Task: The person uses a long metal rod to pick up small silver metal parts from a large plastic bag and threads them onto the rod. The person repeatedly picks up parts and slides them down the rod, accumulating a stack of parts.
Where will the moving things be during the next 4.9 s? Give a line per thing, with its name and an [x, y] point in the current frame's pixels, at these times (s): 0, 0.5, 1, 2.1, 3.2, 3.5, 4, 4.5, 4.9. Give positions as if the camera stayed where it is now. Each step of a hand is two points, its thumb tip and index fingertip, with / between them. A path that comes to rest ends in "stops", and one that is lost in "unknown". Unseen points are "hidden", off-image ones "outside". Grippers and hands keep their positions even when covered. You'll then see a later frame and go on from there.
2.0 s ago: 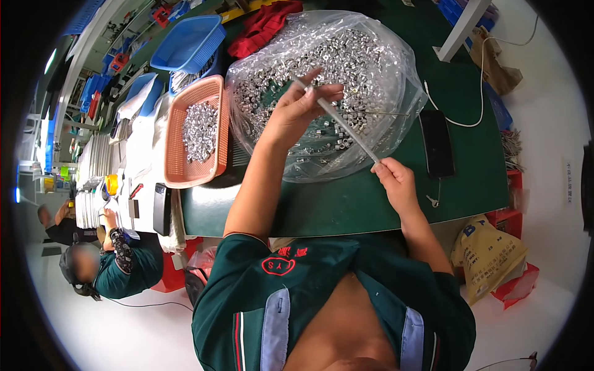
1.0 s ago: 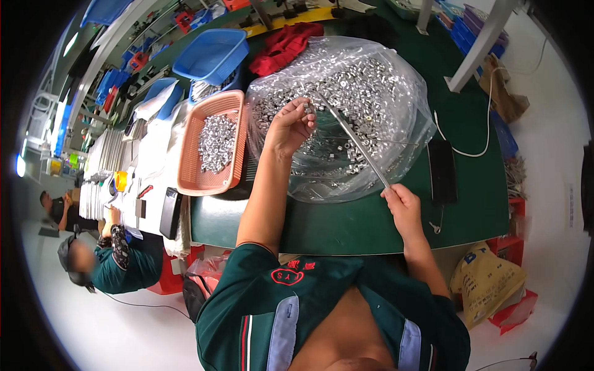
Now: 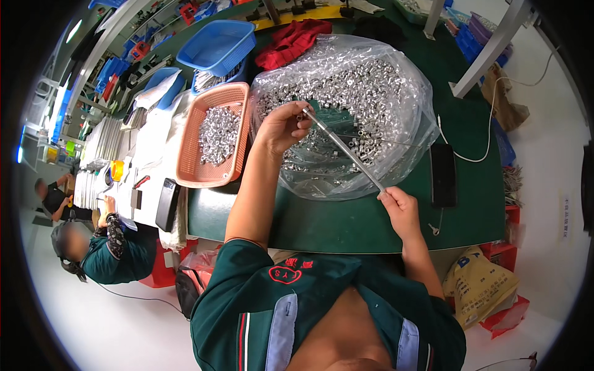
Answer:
long metal rod: [346, 150] [350, 147] [344, 149] [358, 141] [337, 160] [338, 160] [362, 140] stops
left hand: [298, 103]/[305, 107] [270, 94]/[307, 92] [274, 89]/[312, 86] [334, 155]/[333, 149] [292, 121]/[292, 121] [294, 116]/[294, 119] [330, 128]/[331, 124] [331, 134]/[330, 132] [342, 149]/[341, 141]

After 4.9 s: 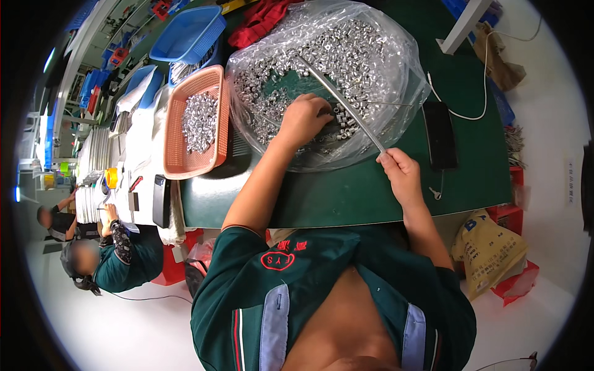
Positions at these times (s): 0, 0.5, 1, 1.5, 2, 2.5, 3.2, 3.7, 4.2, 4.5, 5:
long metal rod: [345, 104] [332, 115] [327, 126] [354, 99] [348, 101] [324, 121] [353, 101] [352, 99] [335, 114] [327, 117] [335, 113]
small silver metal ring: hidden hidden hidden hidden [314, 93] [272, 90] hidden hidden hidden hidden hidden
left hand: [328, 116]/[326, 108] [266, 88]/[278, 84] [280, 94]/[285, 95] [330, 112]/[334, 104] [313, 96]/[309, 91] [268, 94]/[269, 85] [325, 110]/[324, 105] [337, 107]/[342, 97] [273, 83]/[282, 78] [265, 85]/[276, 80] [261, 90]/[273, 82]

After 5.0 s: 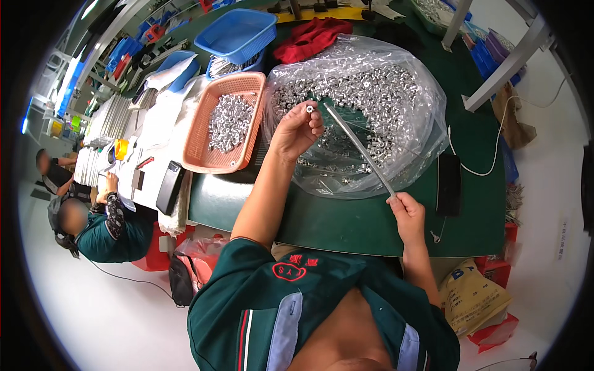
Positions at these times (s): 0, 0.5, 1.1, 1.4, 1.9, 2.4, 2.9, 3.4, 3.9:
long metal rod: [360, 147] [360, 151] [371, 143] [374, 141] [376, 141] [366, 147] [355, 152] [324, 144] [254, 140]
left hand: [301, 110]/[313, 105] [301, 112]/[311, 110] [341, 124]/[339, 118] [347, 122]/[343, 115] [342, 128]/[340, 122] [302, 106]/[312, 100] [309, 112]/[312, 107] [274, 118]/[290, 116] [260, 135]/[277, 140]
right hand: [391, 199]/[390, 201] [391, 200]/[390, 201] [396, 196]/[393, 200] [397, 196]/[393, 200] [397, 195]/[393, 200] [393, 199]/[391, 202] [388, 200]/[388, 201] [361, 193]/[359, 201] [278, 164]/[276, 175]

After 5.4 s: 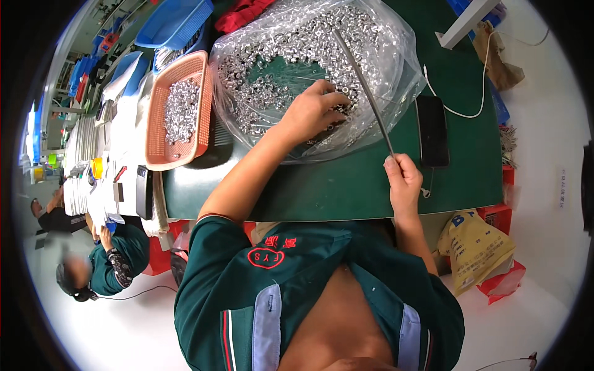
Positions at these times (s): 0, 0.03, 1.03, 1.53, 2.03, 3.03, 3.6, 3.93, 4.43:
long metal rod: hidden hidden [362, 91] [362, 91] [362, 92] [329, 116] [326, 124] [350, 108] [353, 94]
small silver metal ring: hidden hidden hidden hidden hidden [273, 84] [264, 97] [365, 128] [386, 151]
left hand: [341, 118]/[346, 103] [342, 114]/[347, 100] [339, 116]/[337, 109] [303, 101]/[301, 96] [312, 82]/[310, 73] [274, 88]/[272, 79] [268, 102]/[265, 97] [329, 118]/[331, 104] [324, 110]/[323, 101]

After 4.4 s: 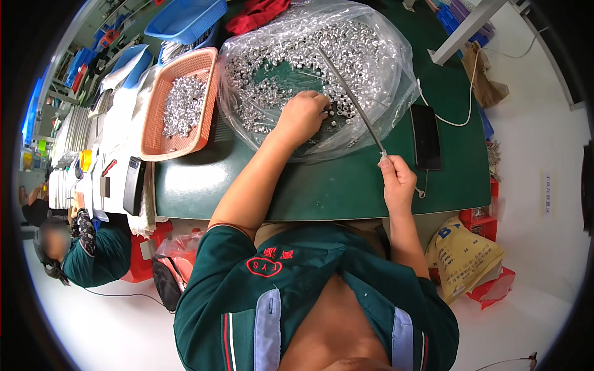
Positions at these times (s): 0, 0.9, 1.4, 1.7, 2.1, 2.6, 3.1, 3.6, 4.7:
long metal rod: [354, 100] [336, 114] [330, 118] [332, 119] [340, 113] [354, 101] [350, 104] [348, 104] [344, 109]
small silver metal ring: [383, 154] [375, 157] [371, 158] [373, 159] [376, 157] hidden hidden hidden hidden
left hand: [325, 115]/[325, 106] [280, 79]/[285, 73] [281, 78]/[281, 75] [285, 76]/[282, 76] [329, 108]/[331, 85] [325, 109]/[327, 100] [320, 110]/[324, 102] [321, 114]/[326, 103] [294, 76]/[299, 74]

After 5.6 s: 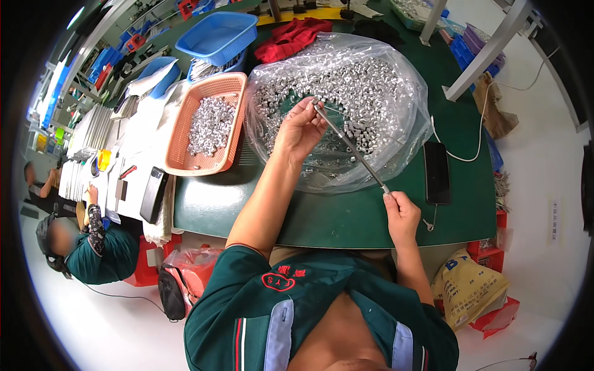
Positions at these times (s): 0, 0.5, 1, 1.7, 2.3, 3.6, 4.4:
left hand: [308, 105]/[311, 100] [301, 103]/[299, 100] [310, 107]/[311, 100] [307, 106]/[310, 100] [305, 105]/[307, 100] [301, 109]/[309, 113] [273, 159]/[270, 153]

